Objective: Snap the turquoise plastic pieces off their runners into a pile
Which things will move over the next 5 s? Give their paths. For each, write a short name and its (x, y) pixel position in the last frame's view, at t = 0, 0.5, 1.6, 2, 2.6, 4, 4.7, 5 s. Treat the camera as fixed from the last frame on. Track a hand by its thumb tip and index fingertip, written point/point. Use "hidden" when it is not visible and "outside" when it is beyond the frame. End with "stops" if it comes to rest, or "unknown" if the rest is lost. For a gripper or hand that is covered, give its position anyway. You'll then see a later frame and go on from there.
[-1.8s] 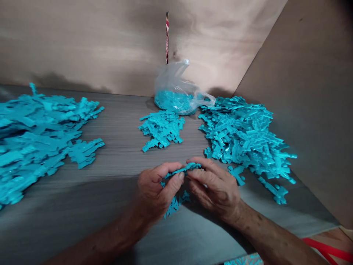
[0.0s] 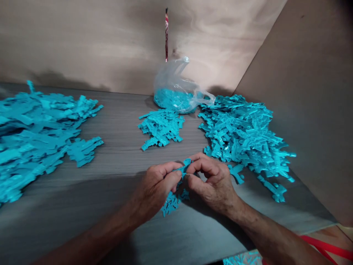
turquoise cross-shaped plastic strip: (183, 168) (183, 168) (190, 182) (191, 182) (183, 173) (186, 175) stops
left hand: (177, 174)/(184, 180) (179, 175)/(185, 180) (182, 192)/(193, 177) (182, 191)/(193, 177) (181, 177)/(187, 171) (177, 181)/(190, 175) (180, 183)/(190, 174) (183, 180)/(190, 175)
right hand: (191, 175)/(189, 179) (191, 175)/(191, 182) (195, 189)/(192, 192) (198, 189)/(193, 192) (193, 177)/(188, 180) (197, 183)/(190, 183) stops

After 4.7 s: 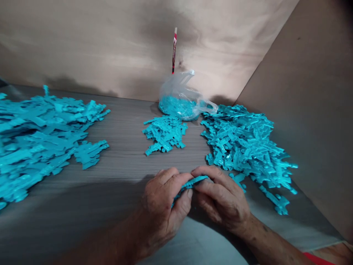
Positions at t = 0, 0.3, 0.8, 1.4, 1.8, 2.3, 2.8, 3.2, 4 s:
turquoise cross-shaped plastic strip: (191, 183) (192, 182) (190, 179) (187, 178) (183, 168) (183, 169) (184, 169) (183, 169) (155, 148)
left hand: (185, 190)/(194, 180) (187, 187)/(194, 182) (187, 184)/(191, 184) (183, 183)/(187, 190) (177, 172)/(176, 180) (179, 177)/(179, 179) (180, 175)/(181, 178) (183, 176)/(183, 180) (184, 202)/(183, 199)
right hand: (200, 192)/(193, 190) (200, 190)/(194, 188) (199, 184)/(201, 187) (191, 184)/(196, 179) (192, 175)/(192, 171) (190, 177)/(192, 172) (190, 177)/(192, 172) (190, 176)/(192, 173) (216, 164)/(215, 161)

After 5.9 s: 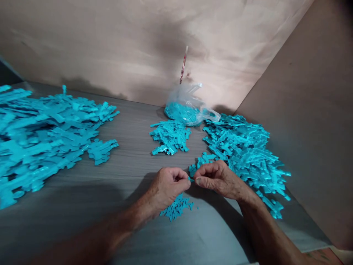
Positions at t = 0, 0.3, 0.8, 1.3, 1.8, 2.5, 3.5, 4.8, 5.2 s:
turquoise cross-shaped plastic strip: hidden hidden hidden hidden hidden hidden (201, 168) (194, 165) (191, 166)
left hand: (188, 184)/(186, 187) (190, 185)/(189, 188) (190, 178)/(190, 182) (193, 177)/(193, 183) (194, 176)/(186, 176) (192, 174)/(190, 183) (199, 176)/(197, 172) (193, 175)/(192, 170) (190, 174)/(189, 164)
right hand: (195, 183)/(196, 186) (195, 184)/(193, 185) (195, 183)/(194, 183) (192, 182)/(191, 188) (190, 182)/(189, 178) (193, 178)/(192, 182) (222, 152)/(221, 153) (204, 169)/(204, 171) (206, 164)/(206, 164)

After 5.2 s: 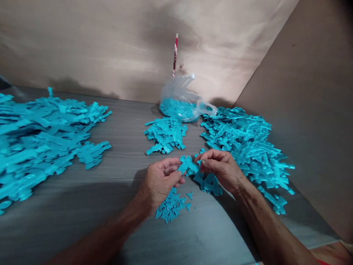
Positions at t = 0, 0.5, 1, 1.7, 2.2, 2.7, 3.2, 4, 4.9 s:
turquoise cross-shaped plastic strip: (186, 166) (185, 169) (183, 171) (182, 172) (182, 172) (183, 172) (181, 179) (184, 176) (195, 178)
left hand: (185, 174)/(184, 163) (181, 178)/(187, 166) (182, 178)/(185, 165) (184, 177)/(186, 164) (183, 175)/(187, 165) (182, 176)/(187, 169) (183, 178)/(190, 173) (184, 177)/(191, 171) (183, 184)/(193, 182)
right hand: (201, 163)/(201, 163) (190, 177)/(191, 180) (190, 176)/(191, 175) (190, 174)/(191, 175) (192, 175)/(193, 179) (193, 175)/(193, 180) (196, 180)/(194, 181) (194, 175)/(193, 179) (198, 190)/(191, 189)

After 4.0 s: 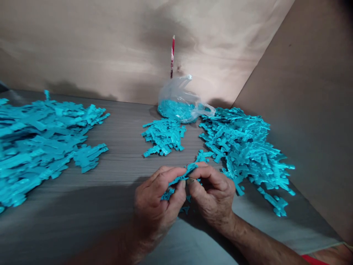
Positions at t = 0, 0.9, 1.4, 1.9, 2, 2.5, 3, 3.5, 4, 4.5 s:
turquoise cross-shaped plastic strip: (181, 179) (191, 181) (183, 183) (187, 182) (187, 182) (183, 183) (180, 183) (181, 174) (180, 175) (182, 171)
left hand: (180, 180)/(188, 174) (179, 188)/(189, 185) (179, 184)/(188, 181) (177, 187)/(188, 184) (178, 187)/(188, 184) (179, 186)/(187, 180) (178, 184)/(185, 179) (183, 180)/(183, 170) (178, 180)/(181, 175) (178, 171)/(178, 166)
right hand: (191, 178)/(190, 182) (195, 194)/(187, 193) (194, 188)/(189, 186) (196, 190)/(188, 191) (196, 190)/(189, 190) (192, 187)/(191, 187) (188, 184)/(191, 187) (189, 178)/(199, 177) (189, 179)/(196, 180) (184, 181)/(192, 174)

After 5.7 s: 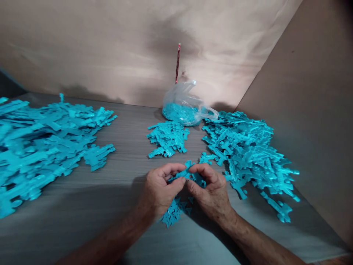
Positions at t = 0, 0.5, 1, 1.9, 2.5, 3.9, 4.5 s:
turquoise cross-shaped plastic strip: (184, 173) (165, 151) hidden hidden hidden hidden hidden
left hand: (184, 178)/(184, 168) (169, 156)/(166, 148) (161, 160)/(167, 150) (170, 166)/(175, 164) (191, 201)/(190, 202) (187, 199)/(189, 205) (183, 182)/(181, 175)
right hand: (187, 180)/(190, 174) (197, 169)/(198, 160) (199, 177)/(197, 167) (205, 182)/(199, 174) (202, 179)/(205, 177) (196, 172)/(196, 171) (192, 189)/(190, 191)

